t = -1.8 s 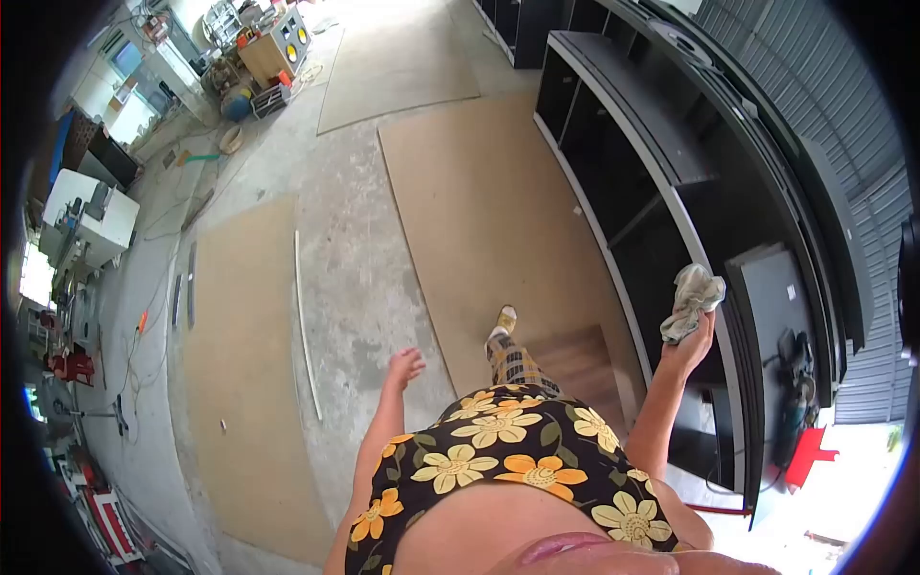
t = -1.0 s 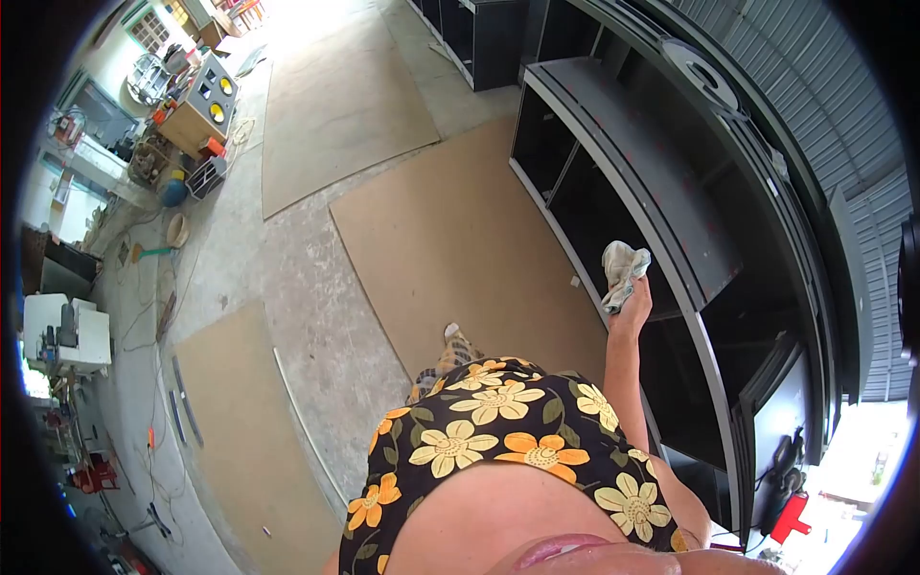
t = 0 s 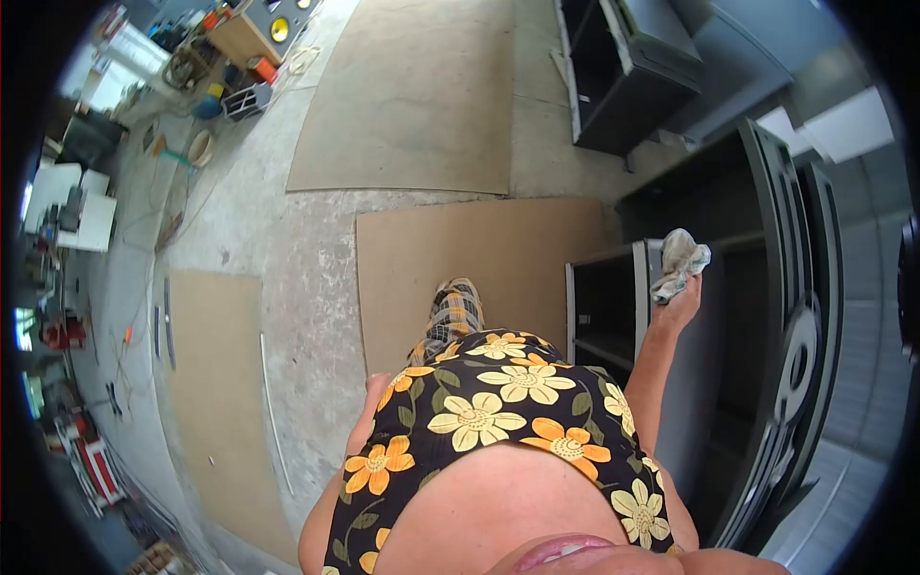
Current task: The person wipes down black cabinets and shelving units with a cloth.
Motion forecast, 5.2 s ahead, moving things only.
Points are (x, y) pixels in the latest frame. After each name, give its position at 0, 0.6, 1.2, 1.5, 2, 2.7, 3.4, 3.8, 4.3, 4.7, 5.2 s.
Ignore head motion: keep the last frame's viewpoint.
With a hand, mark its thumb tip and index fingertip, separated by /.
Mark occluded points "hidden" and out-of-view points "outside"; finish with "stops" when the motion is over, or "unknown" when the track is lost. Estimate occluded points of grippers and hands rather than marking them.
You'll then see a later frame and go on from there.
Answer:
crumpled off-white cloth: (678, 264) (630, 90) (632, 13) outside outside outside outside (736, 10) (746, 11) outside outside
left hand: (391, 381)/(389, 375) (371, 203)/(365, 206) (402, 104)/(400, 109) (409, 81)/(408, 85) outside outside outside outside stops
right hand: (689, 272)/(692, 256) (637, 90)/(639, 86) (636, 12)/(641, 13) outside outside outside/(713, 0) outside (725, 8)/(737, 13) (739, 7)/(750, 14) outside outside

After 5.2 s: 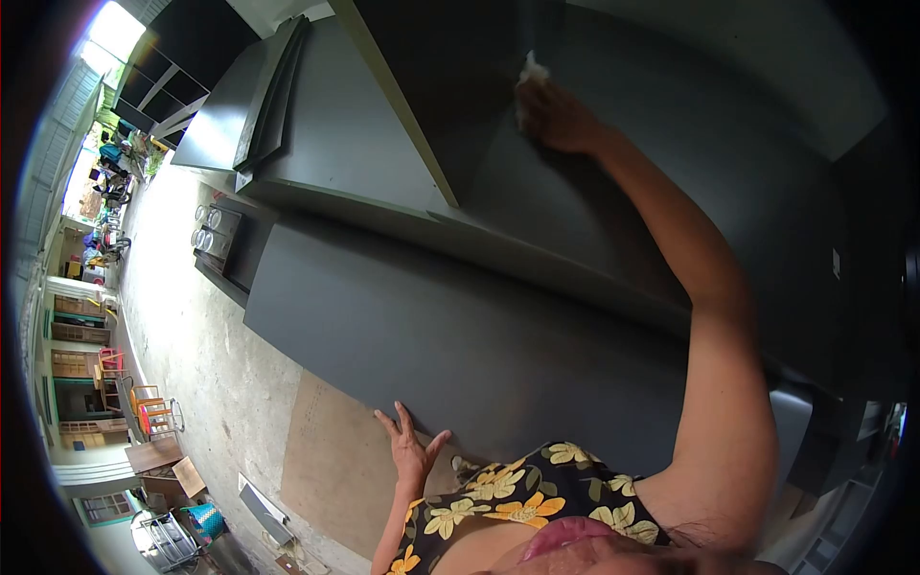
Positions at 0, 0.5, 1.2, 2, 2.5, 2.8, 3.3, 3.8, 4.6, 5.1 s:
crumpled off-white cloth: (532, 83) (585, 203) (553, 248) (788, 367) (716, 365) (686, 340) (688, 337) (732, 360) (393, 270) (379, 151)
left hand: (450, 435)/(394, 404) (449, 435)/(393, 405) (445, 432)/(395, 403) (445, 430)/(395, 399) (446, 432)/(395, 400) (446, 430)/(396, 399) (446, 429)/(396, 398) (446, 430)/(395, 400) (441, 436)/(392, 406) (364, 427)/(354, 400)
right hand: (531, 127)/(520, 105) (639, 220)/(612, 195) (573, 282)/(552, 255) (780, 351)/(792, 348) (715, 358)/(718, 347) (672, 331)/(681, 325) (689, 324)/(707, 323) (705, 342)/(734, 339) (401, 275)/(382, 235) (358, 185)/(387, 145)

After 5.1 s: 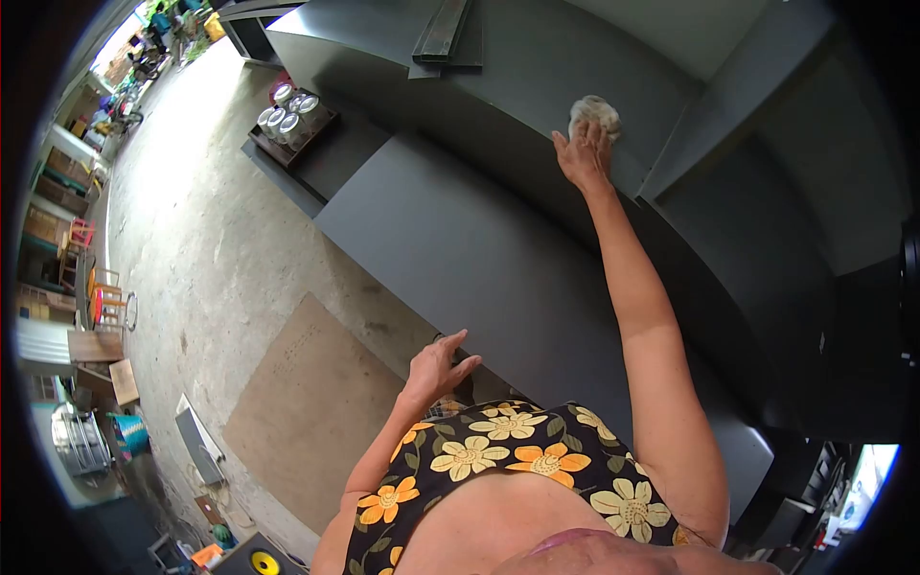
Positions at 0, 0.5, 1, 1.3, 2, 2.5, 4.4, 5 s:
crumpled off-white cloth: (594, 121) (533, 98) (588, 118) (649, 137) (670, 110) (648, 59) hidden (659, 165)
left hand: (479, 359)/(462, 330) (499, 152)/(499, 119) (588, 150)/(594, 123) (637, 161)/(652, 147) (654, 119)/(666, 113) (648, 73)/(648, 67) (736, 81)/(746, 86) (633, 191)/(656, 180)
right hand: (553, 134)/(585, 119) (589, 118)/(592, 98) (710, 208)/(715, 204) (702, 197)/(706, 202) (694, 196)/(700, 218) (686, 230)/(700, 243) (688, 210)/(698, 212) (689, 206)/(700, 210)

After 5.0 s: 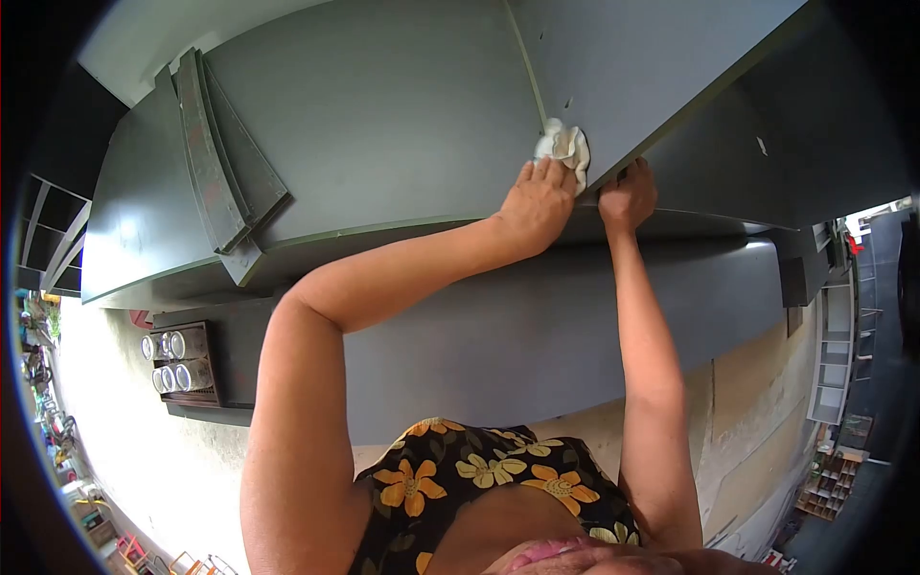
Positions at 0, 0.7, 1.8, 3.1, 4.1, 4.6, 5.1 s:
crumpled off-white cloth: (562, 151) (511, 30) (283, 20) hidden (444, 184) (525, 129) (464, 176)
left hand: (551, 198)/(567, 167) (501, 48)/(508, 45) (306, 16)/(306, 9) (503, 8)/outside (424, 218)/(439, 199) (542, 156)/(543, 151) (454, 202)/(472, 190)
right hand: (610, 161)/(620, 154) (606, 164)/(620, 163) (608, 196)/(624, 184) (606, 212)/(620, 199) (619, 159)/(621, 153) stops

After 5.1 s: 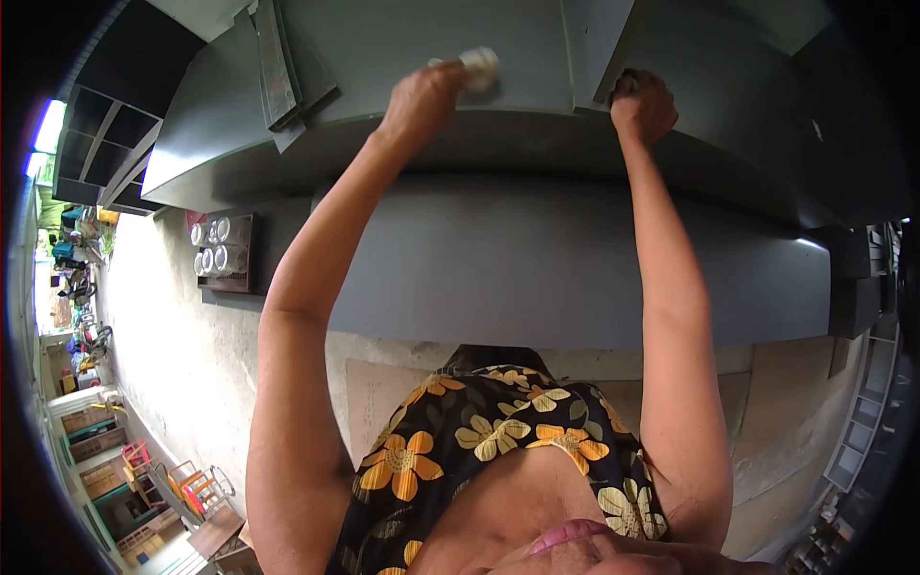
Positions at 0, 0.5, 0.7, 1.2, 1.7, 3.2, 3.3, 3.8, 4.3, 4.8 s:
crumpled off-white cloth: (471, 70) (612, 157) (506, 133) (487, 160) (478, 180) (321, 246) (325, 244) (329, 243) (330, 241) (319, 232)
bundle of long dark gray strips: (282, 59) (282, 59) (282, 59) (282, 59) (282, 59) (258, 68) (256, 68) (284, 41) outside (297, 19)
left hand: (462, 90)/(480, 83) (608, 188)/(622, 182) (492, 146)/(506, 138) (483, 191)/(492, 174) (479, 197)/(482, 180) (324, 268)/(324, 256) (328, 266)/(328, 255) (331, 267)/(332, 254) (332, 267)/(332, 252) (318, 246)/(317, 236)
right hand: (632, 78)/(632, 75) (630, 78)/(630, 73) (629, 78)/(628, 72) (623, 80)/(630, 71) (636, 293)/(632, 284) (286, 144)/(293, 91) (285, 145)/(290, 92) (345, 91)/(353, 43) (441, 18)/outside (399, 86)/(409, 63)

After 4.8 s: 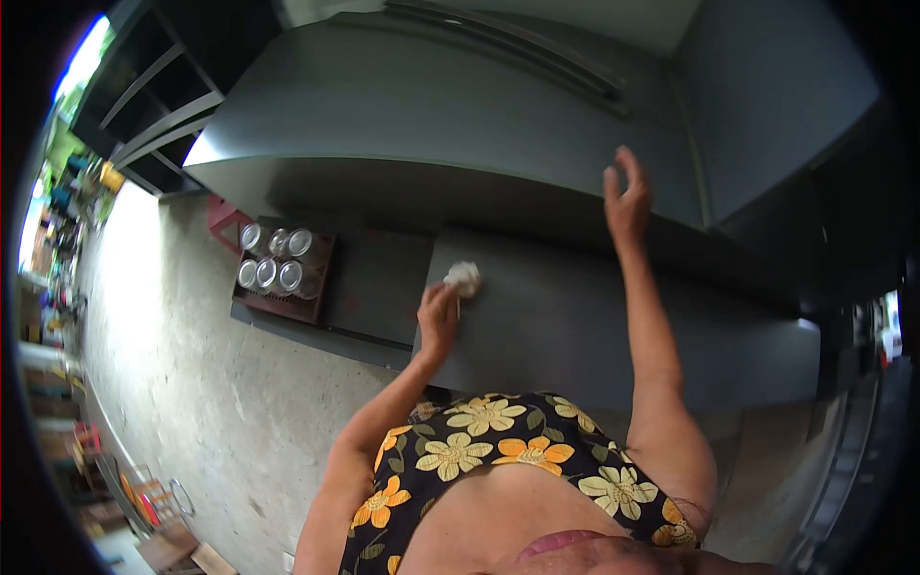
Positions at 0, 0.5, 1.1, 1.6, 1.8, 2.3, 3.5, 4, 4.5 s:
crumpled off-white cloth: (461, 280) (641, 181) (384, 109) (262, 108) (382, 117) (285, 125) (262, 124) (179, 139) (221, 140)
left hand: (457, 295)/(460, 284) (650, 201)/(657, 189) (390, 128)/(393, 110) (268, 115)/(274, 107) (371, 127)/(381, 113) (286, 139)/(291, 127) (261, 140)/(269, 121) (182, 133)/(180, 125) (218, 158)/(222, 142)
right hand: (609, 171)/(621, 153) (542, 344)/(547, 331) (518, 328)/(518, 320) (484, 327)/(484, 320) (470, 328)/(471, 322) (476, 377)/(476, 368) (301, 363)/(306, 356) (279, 359)/(286, 353) (287, 385)/(293, 379)

